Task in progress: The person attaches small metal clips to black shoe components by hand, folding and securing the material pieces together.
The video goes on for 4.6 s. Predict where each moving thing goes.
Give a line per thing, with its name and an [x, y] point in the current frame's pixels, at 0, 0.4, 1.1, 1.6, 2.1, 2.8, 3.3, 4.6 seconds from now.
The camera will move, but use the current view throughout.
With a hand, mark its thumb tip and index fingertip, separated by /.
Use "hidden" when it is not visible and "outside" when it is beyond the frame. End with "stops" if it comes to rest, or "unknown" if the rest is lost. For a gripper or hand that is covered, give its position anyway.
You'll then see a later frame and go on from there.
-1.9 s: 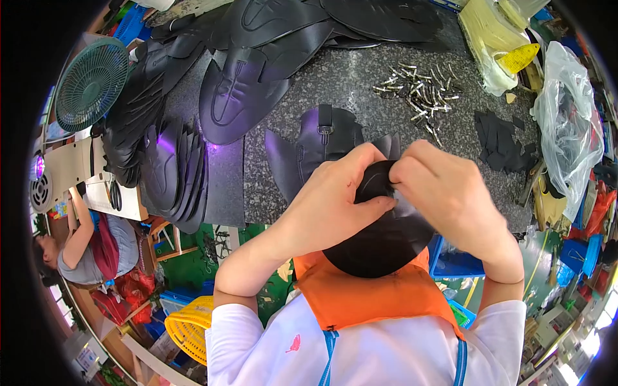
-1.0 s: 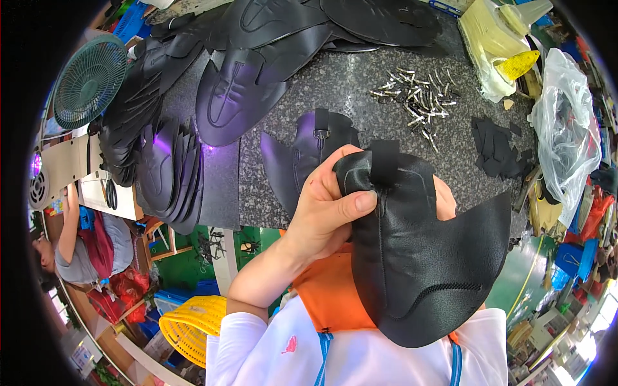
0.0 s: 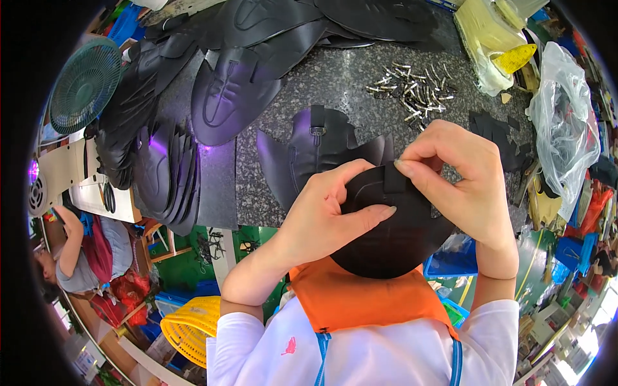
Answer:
black shoe upper: [388, 230] [388, 233] [369, 219] [368, 225] [372, 233] [358, 214] [369, 213] [368, 229]
black fabric strap: [394, 179] [395, 181] [360, 174] [370, 175] [369, 184] [368, 197] [374, 207] [372, 167]
small metal clip: hidden hidden hidden [375, 206] [380, 212] [380, 220] [383, 218] [378, 191]
left hand: [389, 217]/[394, 181] [389, 220]/[393, 184] [360, 209]/[360, 172] [373, 203]/[374, 196] [377, 217]/[390, 188] [370, 221]/[356, 149] [372, 223]/[368, 161] [365, 184]/[385, 182]
right hand: [413, 168]/[416, 163] [408, 167]/[415, 162] [421, 139]/[426, 134] [392, 209]/[390, 199] [384, 206]/[387, 207] [383, 227]/[388, 216] [389, 223]/[398, 215] [391, 188]/[394, 177]

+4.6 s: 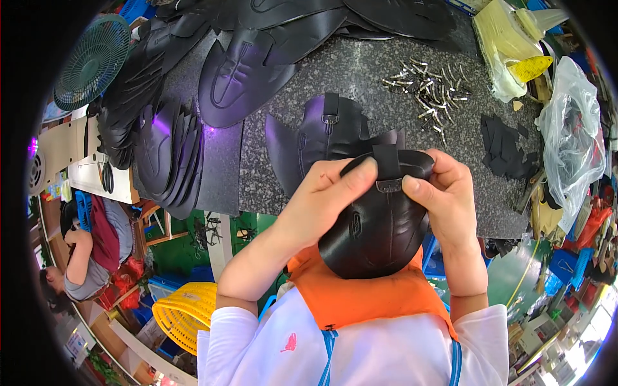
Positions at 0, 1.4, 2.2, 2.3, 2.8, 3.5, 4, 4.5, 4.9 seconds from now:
black shoe upper: [375, 224] hidden [316, 151] stops
black shoe upper: [237, 79] [358, 169] [422, 201] [423, 201] [421, 200] [417, 201] [408, 232] [419, 230] [435, 253]
black fabric strap: [386, 161] hidden [336, 107] stops
black fabric strap: hidden [502, 143] [451, 159] [456, 156] [458, 173] [493, 173] [434, 182] [423, 159] [432, 159]
small metal clip: [389, 186] hidden [332, 127] stops
left hand: [379, 177]/[398, 177] [332, 141]/[328, 111] [406, 180]/[415, 146] [404, 179]/[412, 144] [406, 184]/[414, 145] [404, 185]/[412, 145] [418, 205]/[423, 176] [419, 196]/[427, 138] [419, 195]/[422, 144]
right hand: [405, 183]/[408, 173] [501, 148]/[508, 143] [451, 167]/[460, 170] [454, 162]/[462, 165] [449, 171]/[457, 171] [485, 169]/[491, 171] [445, 192]/[454, 184] [468, 174]/[481, 162] [422, 213]/[431, 175]

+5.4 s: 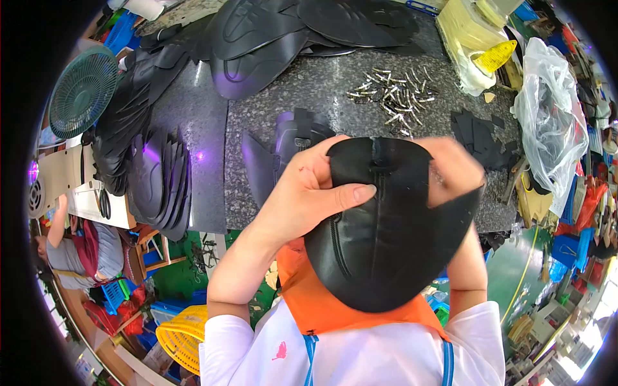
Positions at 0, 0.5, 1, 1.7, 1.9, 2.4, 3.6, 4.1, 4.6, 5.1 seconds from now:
black shoe upper: [386, 227] [380, 226] [381, 225] [367, 204] [365, 208] [368, 192] [370, 200] [360, 224] [318, 211] [284, 165]
black fabric strap: [380, 154] [398, 167] [396, 168] [360, 149] [358, 149] [373, 160] [363, 187] [368, 180] [318, 164] [314, 125]
small metal clip: hidden hidden hidden hidden hidden [379, 199] [371, 200] [372, 195] [323, 181] [311, 141]
left hand: [374, 190]/[379, 152] [378, 210]/[388, 178] [380, 210]/[388, 179] [354, 184]/[349, 157] [354, 181]/[349, 141] [370, 218]/[387, 176] [363, 201]/[369, 158] [359, 202]/[365, 192] [315, 181]/[313, 163] [274, 10]/outside
right hand: [417, 168]/[417, 145] [415, 154]/[419, 151] [403, 153]/[408, 159] [420, 124]/[421, 122] [425, 117]/[422, 115] [383, 197]/[382, 199] [380, 199]/[401, 169] [376, 205]/[394, 191] [359, 181]/[369, 164] [468, 132]/[474, 126]

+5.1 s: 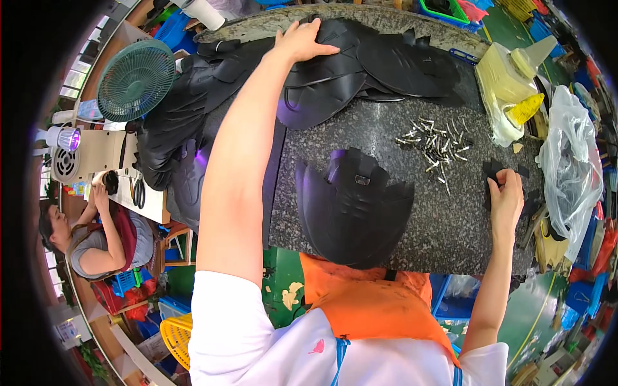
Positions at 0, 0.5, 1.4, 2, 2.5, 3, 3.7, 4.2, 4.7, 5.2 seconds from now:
black shoe upper: [323, 48] [281, 92] [399, 255] [401, 264] [418, 260] [418, 267] [418, 265] [407, 266] [398, 237] [400, 237]
black fabric strap: hidden [497, 171] [428, 227] [416, 229] [414, 214] [415, 220] [427, 230] [411, 235] [389, 200] [402, 222]
small metal clip: hidden hidden hidden hidden hidden hidden hidden hidden [461, 171] [408, 244]
left hand: [332, 47]/[317, 16] [245, 64]/[243, 65] [399, 241]/[405, 216] [410, 239]/[411, 213] [407, 240]/[409, 204] [403, 246]/[409, 216] [413, 259]/[421, 233] [395, 262]/[400, 243] [377, 226]/[397, 211] [397, 255]/[402, 242]
right hand: [495, 181]/[501, 176] [501, 175]/[504, 170] [427, 226]/[427, 220] [420, 232]/[422, 226] [413, 237]/[416, 215] [426, 235]/[423, 219] [433, 214]/[438, 210] [432, 215]/[440, 217] [464, 185]/[463, 179] [409, 245]/[412, 238]

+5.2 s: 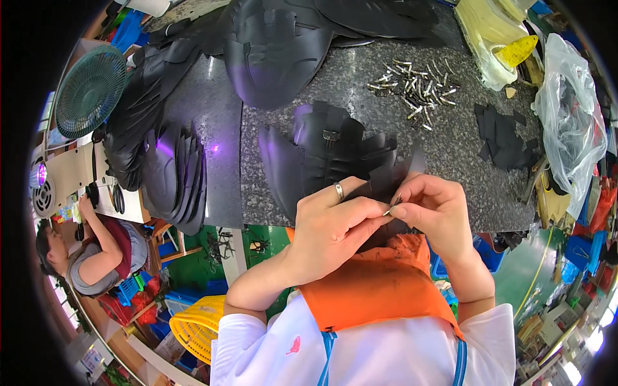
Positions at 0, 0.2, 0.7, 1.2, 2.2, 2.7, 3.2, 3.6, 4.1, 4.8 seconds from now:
black shoe upper: [381, 198] [382, 197] [377, 206] [384, 211] [366, 225] [298, 151] stops
black shoe upper: [273, 58] [273, 58] [273, 58] [273, 58] [273, 58] [273, 58] [265, 62] [327, 159] [371, 226] [396, 220]
black fabric strap: [381, 179] hidden hidden hidden [370, 183] [323, 110] stops
black fabric strap: hidden hidden hidden hidden hidden hidden hidden [495, 147] [405, 184] [382, 146]
small metal clip: [392, 207] [393, 214] [391, 205] [397, 211] [378, 202] [321, 126] stops
left hand: [382, 219]/[385, 203] [387, 220]/[400, 188] [386, 210]/[398, 162] [384, 219]/[396, 175] [370, 203]/[375, 190] [260, 43]/[224, 36] [238, 51]/[220, 58] [279, 122]/[272, 99] [387, 200]/[392, 176] [381, 189]/[376, 143]
right hand: [396, 206]/[398, 197] [395, 209]/[396, 211] [394, 212]/[395, 201] [396, 215]/[396, 213] [385, 200]/[399, 187] [360, 131]/[381, 99] [489, 126]/[497, 123] [490, 149]/[491, 137] [420, 190]/[425, 180] [444, 151]/[451, 140]

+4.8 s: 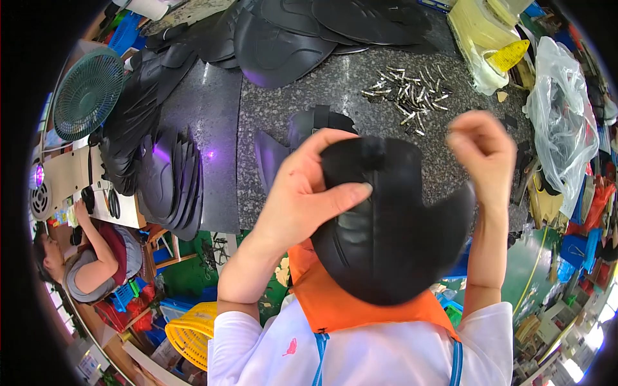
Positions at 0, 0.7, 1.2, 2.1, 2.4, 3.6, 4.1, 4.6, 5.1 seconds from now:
black shoe upper: [388, 224] [398, 246] [391, 237] [379, 218] [358, 192] [350, 192] [360, 198] [362, 202] [380, 225]
black fabric strap: [373, 152] [388, 174] [400, 176] [360, 158] [364, 156] [362, 168] [367, 177] [367, 164] [397, 175]
small metal clip: hidden hidden hidden [409, 120] [405, 131] [375, 199] [380, 197] [373, 191] hidden
left hand: [372, 195]/[367, 150] [377, 202]/[378, 163] [388, 210]/[394, 181] [348, 195]/[349, 148] [354, 197]/[359, 160] [364, 216]/[336, 146] [358, 214]/[346, 164] [361, 200]/[337, 128] [379, 215]/[380, 205]
right hand: [433, 155]/[440, 145] [397, 194]/[395, 167] [418, 164]/[419, 162] [424, 130]/[425, 125] [415, 143]/[413, 140] [375, 205]/[375, 192] [378, 208]/[388, 190] [381, 198]/[395, 181] [402, 182]/[401, 160]

